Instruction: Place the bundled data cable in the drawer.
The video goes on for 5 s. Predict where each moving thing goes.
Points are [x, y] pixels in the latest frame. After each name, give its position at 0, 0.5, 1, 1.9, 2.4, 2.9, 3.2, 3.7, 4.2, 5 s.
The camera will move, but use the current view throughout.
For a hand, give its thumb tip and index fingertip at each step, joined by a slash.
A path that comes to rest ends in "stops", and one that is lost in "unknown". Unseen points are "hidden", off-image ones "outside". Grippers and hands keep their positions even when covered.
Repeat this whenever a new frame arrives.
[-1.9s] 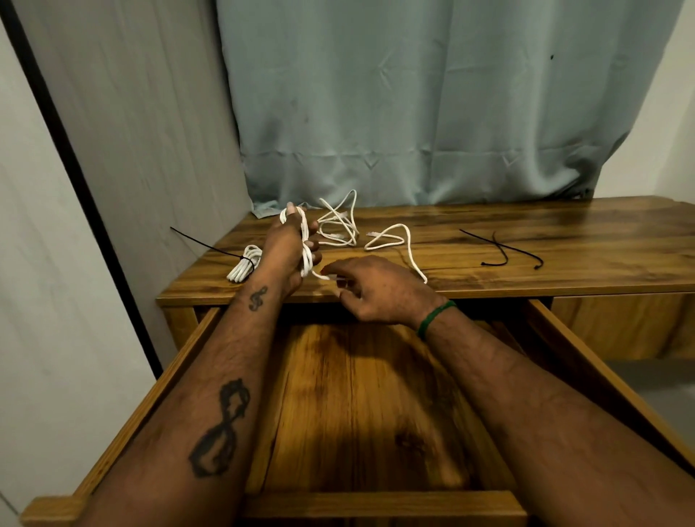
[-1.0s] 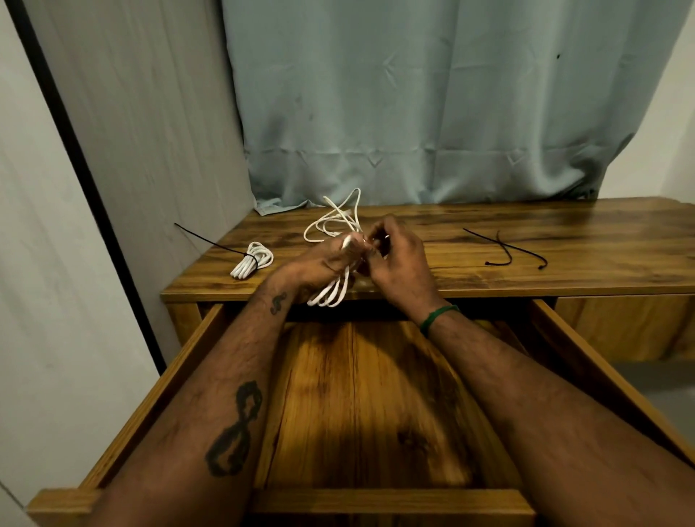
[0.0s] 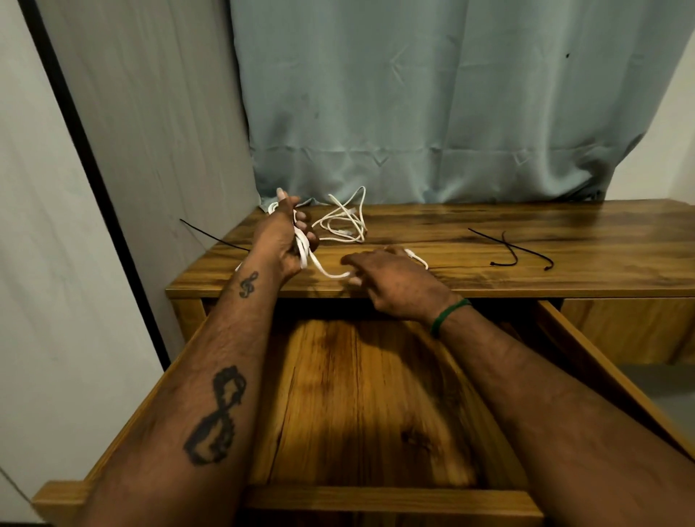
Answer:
white data cable: [301, 241] [333, 270] [343, 267] [303, 256] [357, 266] [362, 261] [350, 235] [362, 249] [370, 237] [376, 263]
left hand: [283, 191]/[301, 202] [352, 216]/[358, 250] [368, 265]/[370, 258] [312, 222]/[308, 207] [363, 210]/[388, 245] [370, 236]/[372, 221] [361, 228]/[352, 205] [351, 214]/[369, 218] [350, 197]/[367, 220] [361, 231]/[368, 258]
right hand: [355, 281]/[343, 260] [351, 241]/[360, 235] [370, 228]/[376, 244] [356, 279]/[334, 279] [373, 221]/[381, 237] [376, 238]/[367, 221] [366, 240]/[360, 215] [374, 228]/[361, 254] [371, 223]/[370, 263] [377, 244]/[374, 263]

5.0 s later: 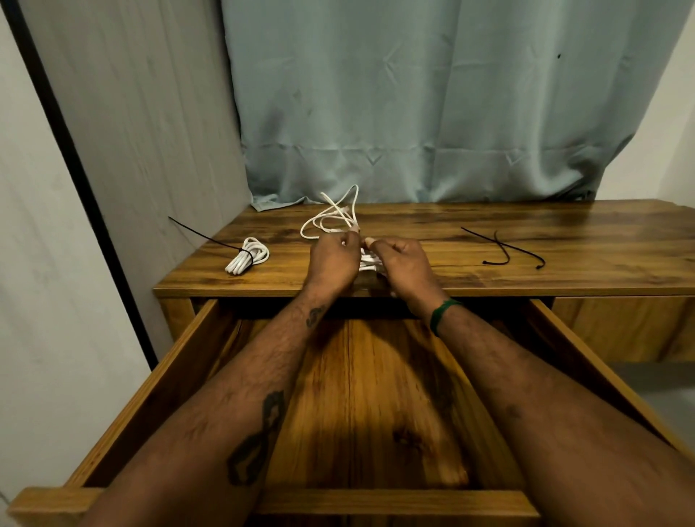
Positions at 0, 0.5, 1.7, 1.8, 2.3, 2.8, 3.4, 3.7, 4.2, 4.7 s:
white data cable: [368, 262] [372, 254] [375, 271] [374, 275] [371, 267] [369, 250] [373, 288] [369, 272] [346, 240] [334, 251]
black zip tie: [507, 246] [507, 246] [507, 244] [503, 237] [480, 202] [438, 230] [375, 271] [365, 270] [349, 264] [313, 232]
left hand: [353, 230]/[360, 257] [358, 224]/[372, 245] [360, 255]/[366, 283] [359, 258]/[364, 288] [355, 247]/[358, 276] [358, 223]/[351, 250] [377, 264]/[365, 285] [366, 245]/[353, 269] [331, 219]/[329, 251] [321, 229]/[318, 257]
right hand: [369, 242]/[366, 262] [381, 225]/[386, 246] [524, 272]/[531, 266] [526, 270]/[532, 265] [483, 235]/[476, 230] [401, 232]/[403, 233] [380, 246]/[364, 231] [384, 215]/[381, 211] [350, 273]/[344, 286] [334, 265]/[326, 278]

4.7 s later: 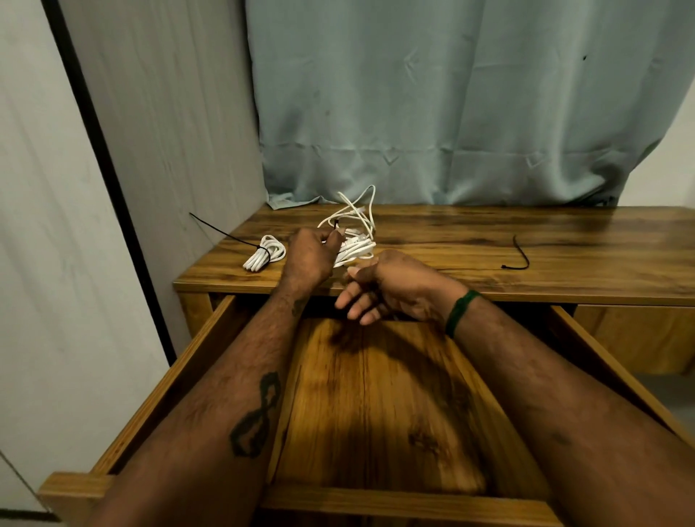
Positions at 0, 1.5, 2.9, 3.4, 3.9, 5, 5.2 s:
white data cable: [353, 250] [366, 276] [378, 289] [394, 299] [402, 298] [415, 309] [409, 295]
black zip tie: [338, 230] [381, 248] [383, 263] [404, 263] [412, 265] [433, 260] [419, 248]
left hand: [341, 228]/[337, 256] [371, 249]/[360, 273] [377, 259]/[381, 271] [401, 271]/[407, 277] [407, 272]/[407, 274] [418, 284]/[410, 295] [408, 273]/[401, 284]
right hand: [354, 265]/[345, 277] [379, 238]/[377, 243] [379, 254]/[381, 261] [422, 219]/[423, 224] [439, 222]/[438, 226] [446, 219]/[446, 231] [406, 262]/[409, 266]

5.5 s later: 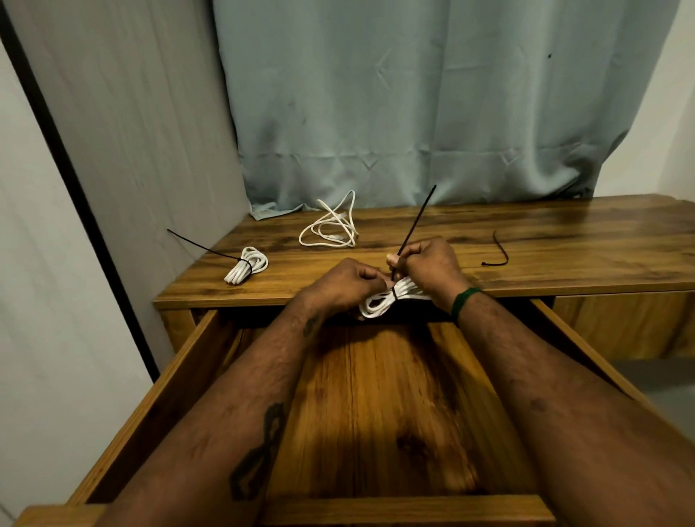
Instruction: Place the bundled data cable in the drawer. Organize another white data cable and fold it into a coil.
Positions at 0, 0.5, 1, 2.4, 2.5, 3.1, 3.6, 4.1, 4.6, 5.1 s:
white data cable: [392, 297] [354, 245] [258, 257] [261, 266] stops
white data cable: [331, 226] [331, 226] [331, 226] [365, 250] [371, 249] [376, 283] [369, 332] [332, 322] [342, 307] [348, 295]
black zip tie: [406, 241] [346, 241] [206, 256] [229, 256] stops
left hand: [388, 282]/[392, 287] [344, 256]/[337, 243] [269, 278]/[248, 257] [334, 259]/[330, 258] [338, 237]/[334, 249] [317, 206]/[333, 226] [337, 205]/[360, 227] [303, 222]/[320, 243] [363, 230]/[371, 251] [372, 232]/[367, 247]
right hand: [387, 259]/[391, 268] [391, 236]/[388, 249] [350, 281]/[357, 286] [395, 270]/[394, 268] [405, 245]/[405, 246] [408, 221]/[405, 226] [374, 282]/[366, 294] [360, 277]/[349, 289] [385, 245]/[379, 259] [398, 223]/[388, 228]

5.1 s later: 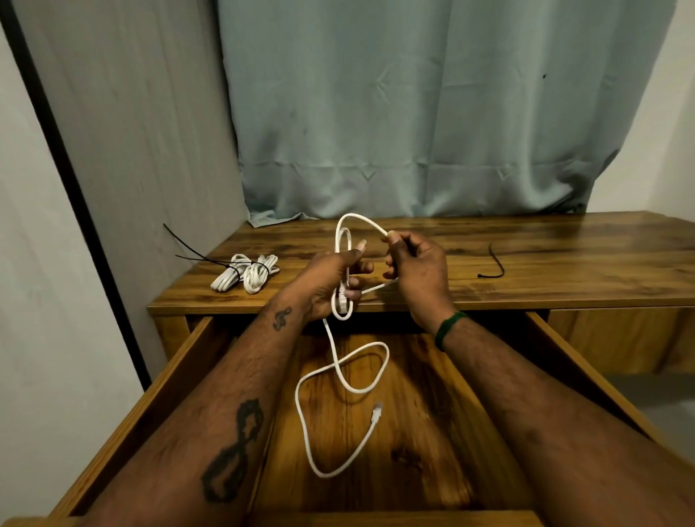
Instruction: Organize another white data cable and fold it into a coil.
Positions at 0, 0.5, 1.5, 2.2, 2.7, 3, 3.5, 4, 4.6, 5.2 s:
white data cable: [344, 304] [351, 297] [303, 291] [320, 269] [333, 276] [344, 280] [306, 280] [343, 279] [313, 269] [310, 265]
left hand: [369, 242]/[364, 257] [349, 228]/[367, 246] [295, 223]/[306, 238] [293, 214]/[334, 240] [342, 242]/[344, 246] [350, 237]/[349, 255] [304, 233]/[323, 258] [370, 265]/[369, 271] [290, 215]/[295, 235] [320, 243]/[310, 258]
right hand: [396, 233]/[385, 238] [376, 252]/[374, 266] [355, 332]/[338, 348] [396, 255]/[390, 271] [377, 284]/[370, 302] [349, 303]/[346, 322] [371, 248]/[363, 268] [369, 253]/[357, 269] [344, 306]/[347, 335] [358, 279]/[339, 304]

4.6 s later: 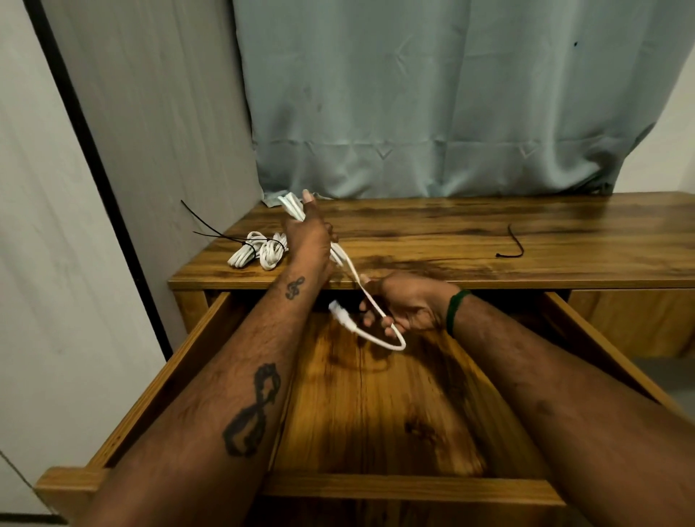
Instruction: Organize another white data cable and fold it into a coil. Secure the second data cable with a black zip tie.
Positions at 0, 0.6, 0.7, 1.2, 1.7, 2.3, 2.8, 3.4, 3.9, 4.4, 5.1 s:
white data cable: [329, 246] [326, 242] [332, 246] [360, 266] [351, 249] [370, 265] [379, 283] [404, 247] [394, 248] [407, 249] [389, 240]
left hand: [306, 191]/[311, 211] [336, 220]/[325, 235] [347, 219]/[339, 245] [393, 261]/[388, 267] [370, 248]/[373, 251] [390, 251]/[390, 258] [399, 273]/[414, 267] [384, 222]/[400, 246] [359, 220]/[378, 249] [407, 217]/[410, 247] [372, 230]/[374, 265]
right hand: [359, 283]/[363, 311] [376, 253]/[356, 278] [382, 230]/[370, 241] [394, 218]/[387, 227] [393, 235]/[383, 233] [397, 256]/[380, 254] [379, 232]/[378, 228] [428, 216]/[427, 231] [411, 217]/[404, 239] [415, 222]/[408, 241] [462, 233]/[466, 234]

